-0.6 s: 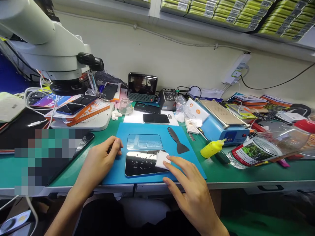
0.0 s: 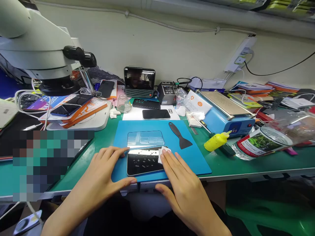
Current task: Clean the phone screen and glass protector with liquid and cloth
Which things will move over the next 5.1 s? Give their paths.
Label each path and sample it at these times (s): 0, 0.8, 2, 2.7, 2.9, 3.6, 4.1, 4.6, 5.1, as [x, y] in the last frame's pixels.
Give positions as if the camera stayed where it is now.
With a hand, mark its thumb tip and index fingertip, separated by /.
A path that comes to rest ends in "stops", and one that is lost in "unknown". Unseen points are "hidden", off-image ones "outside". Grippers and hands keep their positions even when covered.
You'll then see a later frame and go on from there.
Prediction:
white cleaning cloth: [164, 155] [157, 157] [139, 152] [140, 165] [144, 149] [145, 162] [153, 164] [165, 158] [165, 161]
left hand: [133, 174]/[129, 150] [133, 172]/[130, 151] [103, 156]/[108, 149] [97, 162]/[93, 176] [98, 162]/[93, 175] [98, 163]/[96, 174] [98, 164]/[97, 175] stops
right hand: [155, 183]/[159, 154] [144, 190]/[149, 158] [120, 186]/[130, 155] [126, 198]/[134, 165] [123, 183]/[137, 153] [132, 184]/[138, 160] [147, 187]/[145, 166] [162, 175]/[160, 156] [158, 185]/[159, 164]

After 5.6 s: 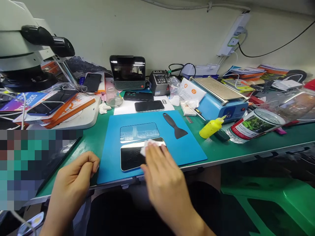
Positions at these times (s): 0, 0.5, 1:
white cleaning cloth: [149, 147] [129, 157] [157, 154]
left hand: [90, 163]/[90, 174] [107, 143]/[111, 137] [125, 140]/[128, 121]
right hand: [143, 167]/[143, 149] [124, 177]/[122, 157] [163, 160]/[146, 152]

